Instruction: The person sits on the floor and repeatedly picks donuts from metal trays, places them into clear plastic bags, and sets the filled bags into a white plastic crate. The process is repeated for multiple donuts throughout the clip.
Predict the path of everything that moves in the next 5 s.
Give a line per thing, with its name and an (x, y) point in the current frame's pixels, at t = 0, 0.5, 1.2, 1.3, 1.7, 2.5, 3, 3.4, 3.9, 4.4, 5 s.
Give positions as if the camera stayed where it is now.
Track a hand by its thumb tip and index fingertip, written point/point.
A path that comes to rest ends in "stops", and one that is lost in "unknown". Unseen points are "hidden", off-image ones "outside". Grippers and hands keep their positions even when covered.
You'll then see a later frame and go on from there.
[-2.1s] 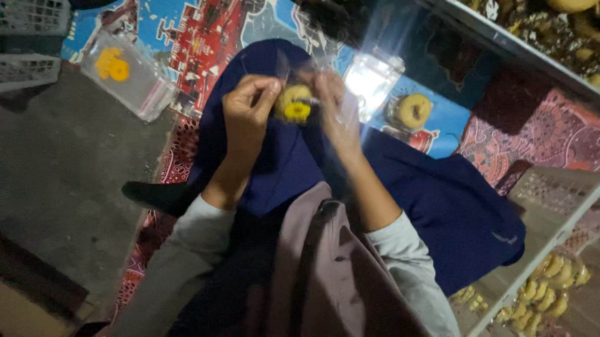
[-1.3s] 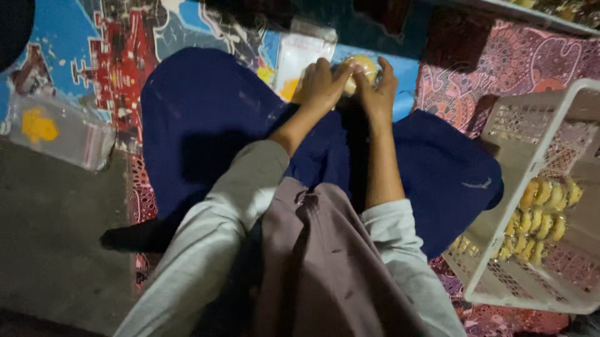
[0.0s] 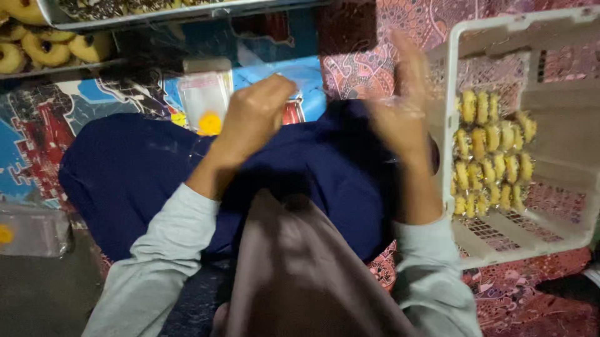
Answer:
clear plastic bag with yellow logo: (295, 89) (240, 84) (305, 83) (309, 86) (309, 85) hidden hidden (231, 76) (232, 88) (236, 95) (226, 97)
left hand: (283, 100)/(290, 90) (233, 54)/(230, 52) (261, 97)/(263, 75) (262, 84)/(263, 82) (264, 75)/(263, 75) (269, 62)/(265, 59) (259, 51)/(257, 49) (220, 55)/(217, 54) (224, 71)/(220, 69) (231, 76)/(228, 73) (215, 77)/(213, 75)
right hand: (364, 89)/(397, 47) (250, 64)/(248, 53) (308, 76)/(301, 58) (317, 75)/(309, 59) (306, 82)/(309, 78) (454, 82)/(482, 70) (510, 47)/(515, 37) (493, 53)/(501, 47) (466, 76)/(469, 66) (438, 73)/(442, 59) (464, 44)/(466, 33)

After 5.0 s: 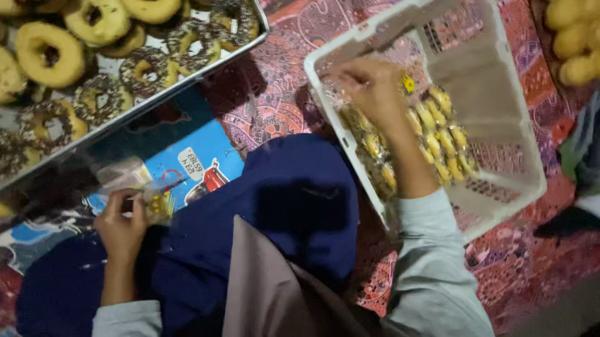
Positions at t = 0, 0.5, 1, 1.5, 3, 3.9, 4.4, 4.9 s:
bagged donut with yellow label: (405, 84) (405, 84) (413, 86) (419, 87) (388, 83) stops
clear plastic bag with yellow logo: (157, 202) (157, 200) (151, 197) (162, 200) (150, 201) (150, 199) (102, 202) (40, 197)
left hand: (137, 191)/(135, 190) (140, 189)/(136, 189) (130, 190)/(127, 191) (142, 190)/(138, 189) (127, 195)/(130, 191) (138, 192)/(140, 190) (109, 194)/(101, 194) (12, 203)/(6, 203)
right hand: (328, 73)/(325, 63) (356, 90)/(354, 75) (375, 38)/(378, 39) (442, 54)/(442, 58) (365, 71)/(366, 69) (184, 137)/(172, 115) (105, 213)/(85, 205) (46, 132)/(69, 123)

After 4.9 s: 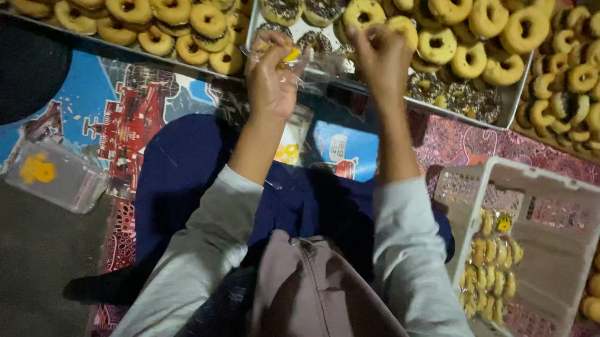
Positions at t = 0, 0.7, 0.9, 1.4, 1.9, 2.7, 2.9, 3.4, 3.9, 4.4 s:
clear plastic bag with yellow logo: (300, 62) (275, 47) (259, 53) (272, 55) (283, 70) (298, 91) (287, 109) (220, 169) (224, 158) (240, 159)
chocolate sprinkle donut: hidden (307, 80) (310, 103) (329, 128) (357, 134) (306, 96) (290, 113) (220, 176) (224, 163) (240, 160)
left hand: (287, 47)/(280, 42) (242, 34)/(264, 23) (234, 33)/(255, 23) (250, 39)/(262, 29) (271, 54)/(281, 52) (308, 121)/(305, 115) (317, 166)/(309, 131) (214, 143)/(217, 145) (215, 144)/(223, 142) (213, 140)/(233, 137)
right hand: (353, 40)/(358, 48) (301, 106)/(331, 72) (309, 123)/(328, 92) (338, 142)/(343, 112) (374, 152)/(363, 120) (314, 124)/(329, 96) (301, 131)/(309, 93) (230, 158)/(233, 158) (250, 116)/(242, 86) (249, 142)/(242, 125)

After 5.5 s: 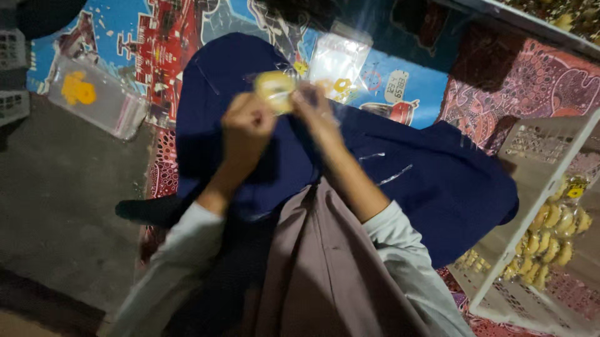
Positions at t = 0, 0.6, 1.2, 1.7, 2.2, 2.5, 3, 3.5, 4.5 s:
clear plastic bag with yellow logo: (276, 92) (400, 75) (382, 99) stops
chocolate sprinkle donut: (276, 92) (400, 75) (382, 99) stops
clear plastic bag with yellow logo: hidden (337, 66) (339, 62) (354, 90) (397, 77) (474, 12) outside outside (253, 109)
chocolate sprinkle donut: outside outside outside outside outside outside outside outside (229, 129)
left hand: (269, 109)/(264, 116) (320, 70)/(322, 59) (347, 50)/(340, 49) (361, 77)/(360, 61) (384, 55)/(385, 47) (437, 45)/outside outside outside (241, 100)/(251, 94)
right hand: (300, 102)/(302, 96) (366, 47)/(383, 32) (345, 65)/(354, 62) (383, 74)/(386, 63) (422, 95)/(444, 66) (437, 74)/(458, 43) outside (433, 10)/outside (266, 108)/(276, 86)

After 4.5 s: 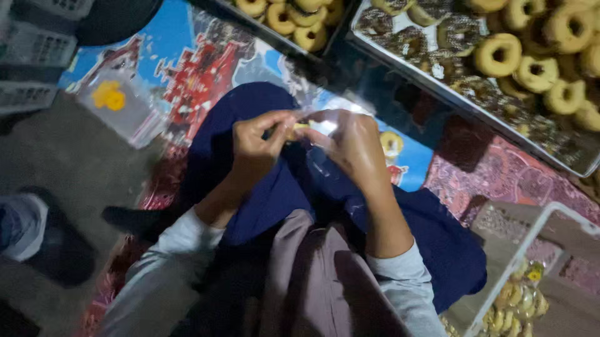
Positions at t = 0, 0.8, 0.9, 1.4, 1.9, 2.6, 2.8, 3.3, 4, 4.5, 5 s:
clear plastic bag with yellow logo: (300, 126) (290, 121) (285, 131) (280, 101) (394, 132) (386, 144) stops
chocolate sprinkle donut: (298, 129) (284, 126) (283, 130) (281, 98) (395, 132) (388, 144) stops
clear plastic bag with yellow logo: hidden hidden hidden hidden (361, 111) (377, 111) (416, 93) (402, 56) (388, 62) (337, 84) (274, 135)
chocolate sprinkle donut: hidden hidden hidden hidden hidden hidden hidden hidden (397, 82) (340, 88) (269, 144)
left hand: (291, 117)/(298, 115) (279, 113)/(286, 106) (280, 119)/(268, 102) (262, 111)/(259, 121) (354, 110)/(363, 94) (379, 90)/(384, 60) (409, 121)/(423, 109) (379, 31)/(380, 38) (354, 24)/(390, 17) (348, 140)/(355, 118) (265, 118)/(270, 114)
right hand: (309, 128)/(320, 114) (300, 142)/(303, 109) (298, 141)/(299, 117) (314, 117)/(310, 125) (412, 124)/(412, 119) (395, 118)/(417, 104) (409, 122)/(423, 101) (465, 70)/(503, 52) (386, 104)/(425, 79) (357, 114)/(363, 83) (281, 130)/(280, 119)

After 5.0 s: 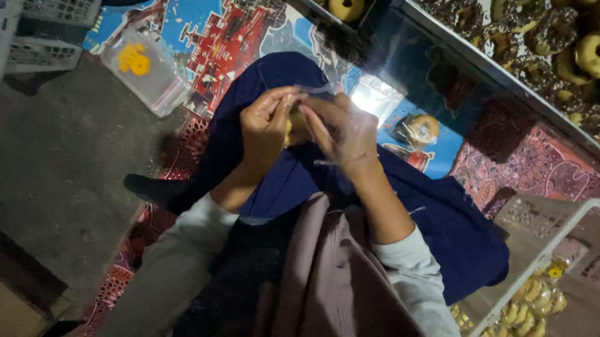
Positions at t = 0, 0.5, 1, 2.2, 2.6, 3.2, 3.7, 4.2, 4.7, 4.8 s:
bagged donut with yellow label: (555, 270) (555, 270) (555, 270) (555, 270) (555, 270) (577, 280) hidden hidden hidden hidden
clear plastic bag with yellow logo: (300, 117) (302, 107) (303, 98) (567, 228) (584, 243) hidden hidden hidden hidden hidden
chocolate sprinkle donut: (295, 126) (299, 112) (304, 98) (565, 228) (582, 242) hidden hidden hidden hidden hidden
clear plastic bag with yellow logo: hidden hidden hidden (384, 88) (384, 88) (384, 88) (384, 88) (384, 88) (405, 88) (402, 90)
left hand: (291, 98)/(297, 93) (306, 107)/(307, 94) (273, 100)/(275, 108) (449, 123)/(451, 104) (376, 75)/(378, 70) (379, 79)/(388, 67) (381, 78)/(384, 73) (366, 83)/(372, 77) (415, 101)/(427, 72) (421, 82)/(431, 42)
right hand: (309, 112)/(308, 99) (330, 117)/(324, 93) (337, 101)/(329, 101) (586, 233)/(590, 226) (575, 241)/outside (572, 265)/(562, 265) (553, 241)/(567, 251) (551, 190)/(561, 179) (419, 88)/(422, 83) (431, 96)/(438, 86)

